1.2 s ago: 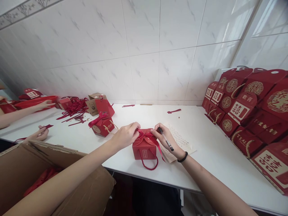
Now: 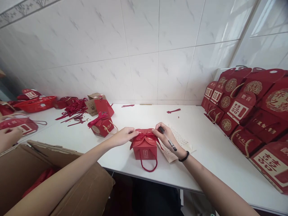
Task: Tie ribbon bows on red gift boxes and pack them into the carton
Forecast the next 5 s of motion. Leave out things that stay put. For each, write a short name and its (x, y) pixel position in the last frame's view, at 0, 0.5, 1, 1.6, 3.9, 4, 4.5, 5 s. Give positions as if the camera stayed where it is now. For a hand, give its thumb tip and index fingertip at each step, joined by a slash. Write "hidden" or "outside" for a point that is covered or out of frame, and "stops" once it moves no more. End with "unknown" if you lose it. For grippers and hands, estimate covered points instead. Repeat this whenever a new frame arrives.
red gift box with red cord handle: (145, 146) (145, 146) (144, 146) (142, 149) outside outside outside hidden
clear pen with black cap: (168, 139) (169, 138) (168, 138) (168, 139) hidden hidden hidden (196, 140)
paper notepad with handwriting: (178, 143) (178, 143) (178, 143) (178, 143) hidden hidden hidden (170, 141)
left hand: (140, 131)/(133, 138) (137, 132)/(132, 137) (140, 138)/(134, 140) (118, 153)/(115, 155) outside outside/(7, 212) outside/(23, 204) (62, 147)/(60, 145)
right hand: (152, 129)/(157, 132) (153, 129)/(159, 131) (151, 132)/(157, 132) (150, 134)/(156, 135) unknown

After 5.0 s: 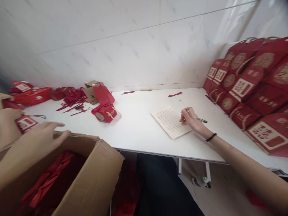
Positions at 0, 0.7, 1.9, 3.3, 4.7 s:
clear pen with black cap: (197, 119) (208, 116) (194, 120) (139, 129) hidden
paper notepad with handwriting: (172, 121) (173, 124) (171, 124) (173, 115) (173, 115)
left hand: (69, 133)/(67, 132) (174, 116)/(174, 116) (175, 117)/(175, 116) (189, 124)/(196, 131) (176, 123)/(194, 132)
right hand: (181, 109)/(182, 113) (187, 113)/(189, 121) (179, 124)/(187, 127) (130, 118)/(130, 121) unknown

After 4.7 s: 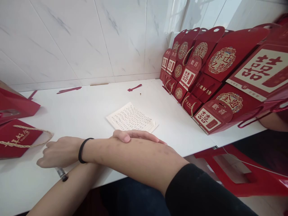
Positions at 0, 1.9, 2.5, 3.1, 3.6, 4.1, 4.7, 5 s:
clear pen with black cap: hidden (65, 175) (60, 185) (54, 193) (54, 193) (53, 193) (54, 191) (56, 190)
left hand: (131, 139)/(154, 145) (145, 131)/(152, 141) (141, 148)/(149, 148) (142, 148)/(152, 150) (143, 147)/(147, 148) (143, 147)/(150, 149) (143, 147)/(152, 150) (144, 146)/(155, 148)

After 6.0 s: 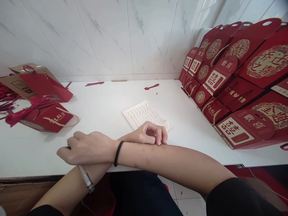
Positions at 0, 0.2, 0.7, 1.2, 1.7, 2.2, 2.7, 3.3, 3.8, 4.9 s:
clear pen with black cap: (84, 174) (87, 174) (98, 166) (99, 166) (99, 166) (97, 165) (116, 109) (137, 93) (134, 97) hidden
left hand: (159, 145)/(158, 147) (161, 143)/(165, 146) (152, 140)/(161, 143) (153, 140)/(154, 142) (151, 139)/(167, 140) (150, 139)/(153, 142) (158, 121)/(158, 124) (163, 133)/(171, 119) (166, 130)/(170, 124) (137, 110)/(140, 107)
right hand: (76, 146)/(74, 152) (79, 146)/(77, 152) (89, 140)/(88, 146) (89, 141)/(88, 148) (89, 143)/(89, 148) (89, 140)/(87, 146) (112, 87)/(106, 92) (132, 87)/(130, 89) (128, 91)/(127, 92) unknown

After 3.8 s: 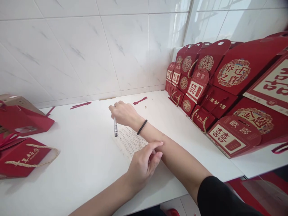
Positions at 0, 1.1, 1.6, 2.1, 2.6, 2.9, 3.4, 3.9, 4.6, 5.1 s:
red gift box with gold cord handle: (20, 157) (20, 157) (28, 161) (54, 154) (113, 187) (112, 186) (112, 187) (114, 185) (113, 187) (112, 192)
clear pen with black cap: (115, 124) hidden (161, 138) stops
left hand: (158, 152)/(161, 144) (126, 132)/(129, 128) (36, 140)/(12, 133) (32, 168)/(9, 149) outside/(87, 168) (56, 199)/outside outside outside outside/(68, 202) (43, 213)/(55, 196)

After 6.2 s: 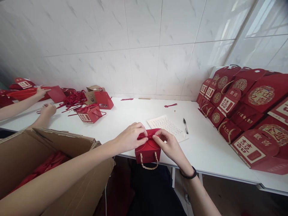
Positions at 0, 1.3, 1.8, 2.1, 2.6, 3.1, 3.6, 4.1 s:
left hand: (147, 138)/(146, 139) (146, 139)/(145, 140) (146, 139)/(145, 140) (147, 137)/(145, 140) (148, 137)/(145, 139) (148, 137)/(145, 140) (148, 137)/(146, 140) (142, 136)/(146, 139)
right hand: (153, 135)/(155, 139) (154, 130)/(159, 139) (157, 127)/(161, 136) (159, 134)/(163, 140) (159, 146)/(163, 155) (163, 150)/(165, 161) (167, 160)/(171, 172) (134, 164)/(131, 163)

